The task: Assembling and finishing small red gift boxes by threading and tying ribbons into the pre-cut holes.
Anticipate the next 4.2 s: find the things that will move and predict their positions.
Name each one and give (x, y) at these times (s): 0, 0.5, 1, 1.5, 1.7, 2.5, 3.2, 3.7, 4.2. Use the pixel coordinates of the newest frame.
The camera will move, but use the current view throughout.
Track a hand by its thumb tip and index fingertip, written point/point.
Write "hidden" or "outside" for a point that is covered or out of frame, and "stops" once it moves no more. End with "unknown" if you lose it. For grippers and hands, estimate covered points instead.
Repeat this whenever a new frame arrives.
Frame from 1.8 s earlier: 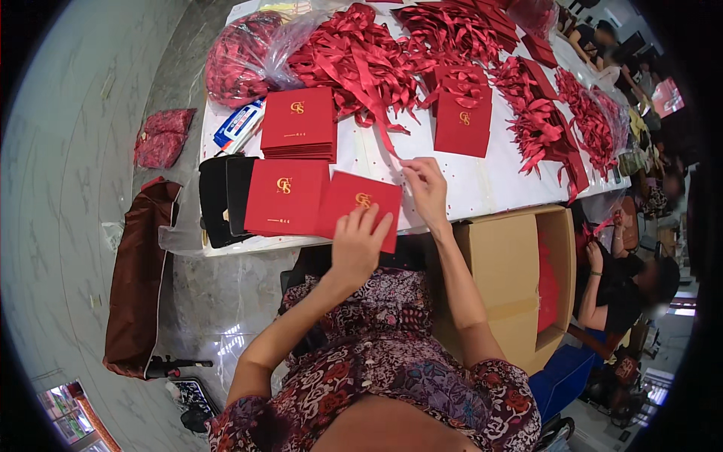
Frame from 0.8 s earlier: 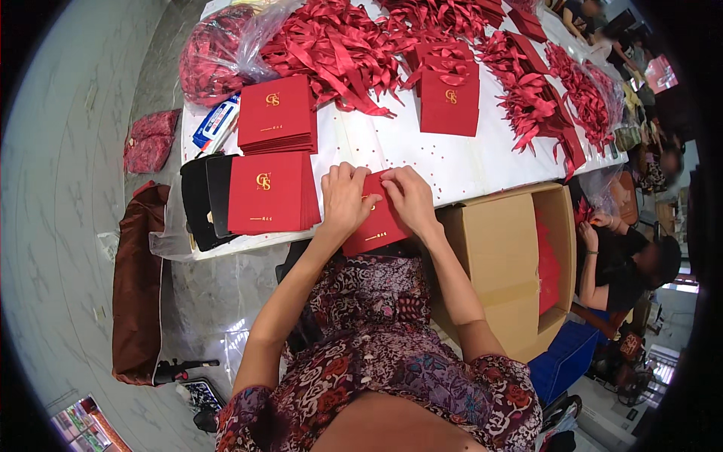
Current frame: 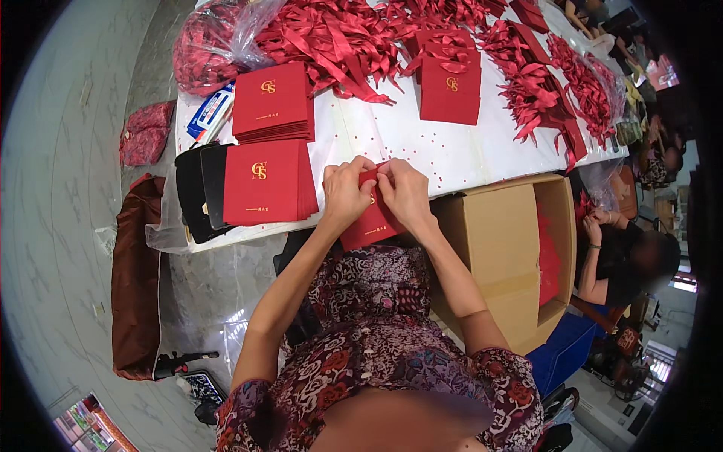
red paper gift bag with gold logo: (371, 208) (367, 215) (359, 211) (360, 204) (364, 194) (368, 187) (367, 187) (375, 187) (380, 191)
red satin ribbon: (373, 175) (390, 196) (391, 200) (380, 181) (388, 177) (397, 168) (405, 159) (416, 156) (417, 159)
left hand: (372, 181)/(369, 168) (372, 193)/(371, 180) (383, 195)/(381, 188) (373, 174)/(362, 168) (372, 163)/(362, 156) (367, 199)/(373, 195) (365, 214)/(361, 194) (355, 173)/(348, 150) (358, 173)/(355, 159)
right hand: (381, 173)/(385, 170) (382, 180)/(386, 178) (383, 181)/(386, 187) (401, 177)/(403, 177) (397, 189)/(402, 192) (414, 146)/(419, 147) (379, 181)/(383, 176) (372, 168)/(379, 166) (371, 170)/(379, 170)

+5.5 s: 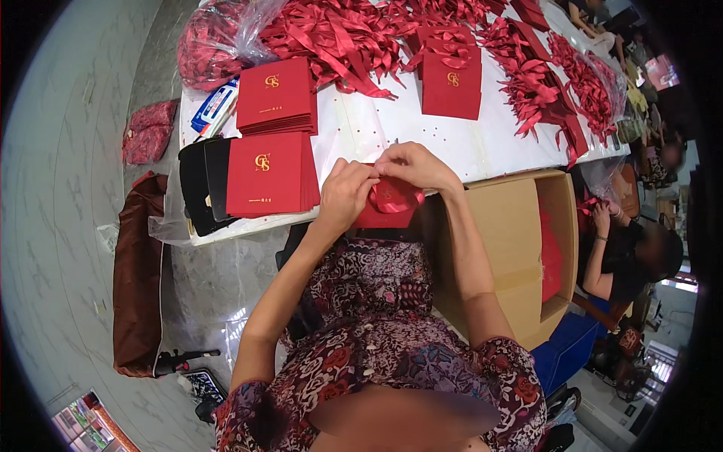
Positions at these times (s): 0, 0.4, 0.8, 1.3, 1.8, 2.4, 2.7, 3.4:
red paper gift bag with gold logo: (382, 197) (379, 199) (382, 203) (378, 202) (379, 203) (385, 189) (368, 182) (350, 180)
red satin ribbon: (393, 206) (389, 194) (390, 188) (386, 192) (388, 194) (393, 180) (385, 174) (377, 139)
left hand: (375, 180)/(375, 174) (370, 173)/(366, 170) (366, 164)/(355, 162) (365, 153)/(360, 154) (372, 156)/(369, 155) (363, 183)/(356, 169) (365, 194)/(360, 180) (347, 196)/(340, 179)
right hand: (383, 167)/(382, 167) (372, 147)/(373, 148) (385, 141)/(394, 143) (378, 148)/(380, 146) (377, 149)/(374, 150) (398, 132)/(398, 134) (397, 125)/(393, 128) (400, 107)/(401, 106)

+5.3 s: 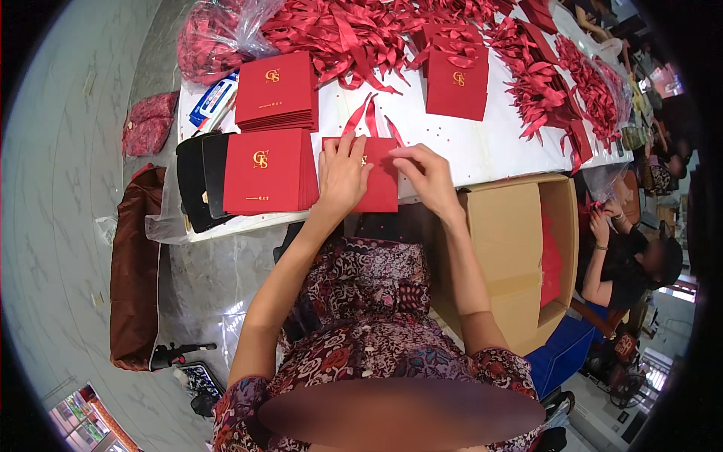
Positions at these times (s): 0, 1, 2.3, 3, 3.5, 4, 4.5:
red paper gift bag with gold logo: (361, 174) (374, 191) (361, 193) (362, 184) stops
red satin ribbon: (364, 116) (360, 124) (374, 138) (356, 120) (354, 127) stops
red satin ribbon: (395, 134) (396, 132) (392, 180) (388, 163) (372, 165) (378, 190) (382, 186)
left hand: (367, 165)/(361, 139) (369, 167)/(369, 151) (382, 179)/(383, 170) (370, 154)/(364, 143) (370, 158)/(376, 156) (373, 177)/(376, 174) (376, 182)/(377, 176)
right hand: (400, 162)/(397, 154) (381, 160)/(387, 158) (380, 153)/(382, 158) (400, 145)/(408, 147) (368, 192)/(376, 188) (383, 147)/(373, 148) (383, 163)/(378, 162)

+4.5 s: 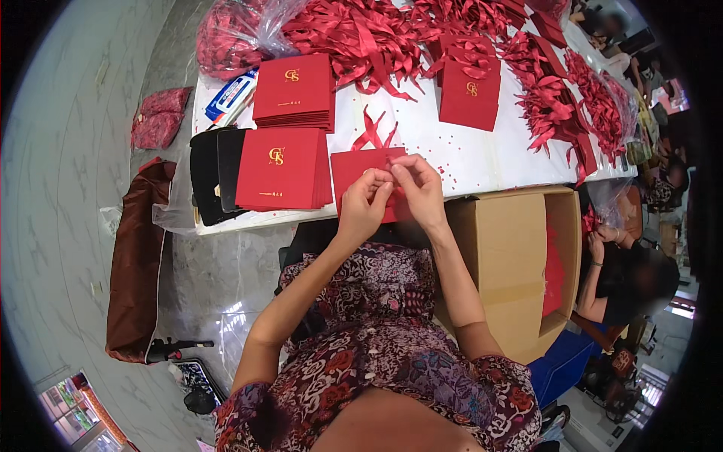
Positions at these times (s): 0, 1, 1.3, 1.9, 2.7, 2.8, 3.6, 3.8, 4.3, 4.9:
red paper gift bag with gold logo: (371, 186) (391, 184) (391, 187) (393, 194) (393, 193) (390, 201) (388, 205) (391, 209) (385, 210) (385, 208)
red satin ribbon: (368, 131) (390, 127) (390, 129) (391, 137) (386, 140) (387, 140) (385, 154) (384, 158) (386, 155) hidden
red satin ribbon: (394, 190) (435, 176) (435, 177) (434, 185) (391, 180) (396, 203) (399, 208) (392, 200) stops
left hand: (388, 186)/(390, 180) (371, 169)/(368, 145) (372, 167)/(371, 151) (371, 170)/(372, 162) (374, 167)/(368, 161) (376, 171)/(369, 164) (380, 180)/(377, 175) (377, 176)/(369, 174) (381, 164)/(369, 160) (385, 158)/(381, 151)
right hand: (397, 167)/(392, 166) (386, 161)/(391, 157) (385, 164)/(390, 160) (382, 171)/(391, 171) (385, 166)/(387, 164) (390, 161)/(392, 158) (380, 149)/(384, 154) (395, 138)/(396, 142) (420, 158)/(433, 163) (394, 154)/(397, 156)

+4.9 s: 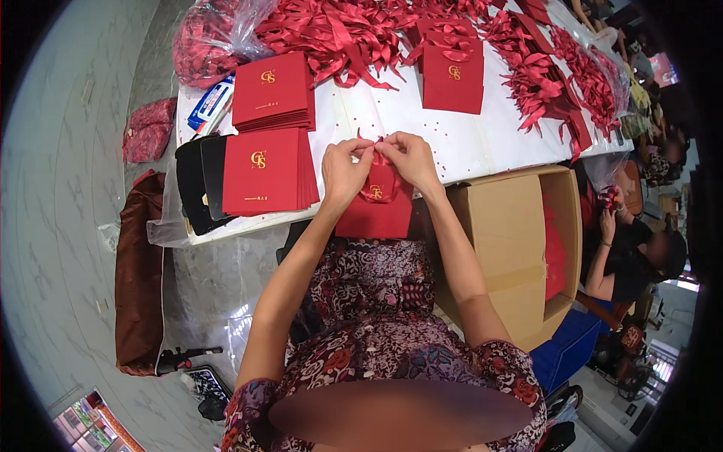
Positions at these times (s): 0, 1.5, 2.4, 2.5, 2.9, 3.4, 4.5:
red paper gift bag with gold logo: (375, 201) (364, 163) (449, 93) stops
red paper gift bag with gold logo: (260, 171) (260, 171) (262, 171) (261, 172) (266, 172) (322, 173) (356, 182)
red satin ribbon: (378, 189) (362, 127) (457, 60) stops
red satin ribbon: hidden hidden hidden hidden (367, 81) (372, 105) (410, 163)
left hand: (371, 150)/(367, 144) (357, 163)/(346, 147) (300, 185)/(289, 165) (301, 190)/(283, 167) (310, 207)/(288, 169) (370, 211)/(361, 186) (382, 199)/(375, 177)
right hand: (380, 146)/(384, 147) (404, 155)/(406, 144) (464, 102)/(475, 96) (439, 103)/(442, 94) (388, 103)/(381, 91) (398, 145)/(396, 141) (463, 171)/(453, 163)

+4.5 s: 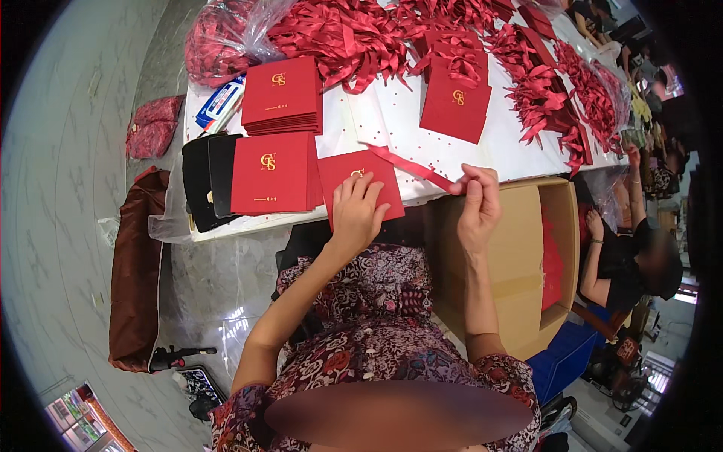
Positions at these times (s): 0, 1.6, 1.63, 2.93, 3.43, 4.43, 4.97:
red paper gift bag with gold logo: (360, 188) (373, 201) (372, 202) (373, 204) (368, 177) (368, 172) (387, 178)
red satin ribbon: (416, 169) (391, 169) (391, 172) (409, 202) (400, 165) (394, 149) (402, 168)
left hand: (386, 205)/(380, 183) (383, 177)/(387, 167) (380, 178)/(384, 168) (389, 183)/(383, 175) (372, 143)/(365, 135) (372, 184)/(375, 186) (391, 212)/(390, 187)
right hand: (467, 180)/(457, 171) (393, 172)/(396, 167) (390, 173)/(394, 165) (402, 139)/(401, 139) (422, 189)/(429, 183) (386, 186)/(386, 175) (390, 168)/(395, 165)

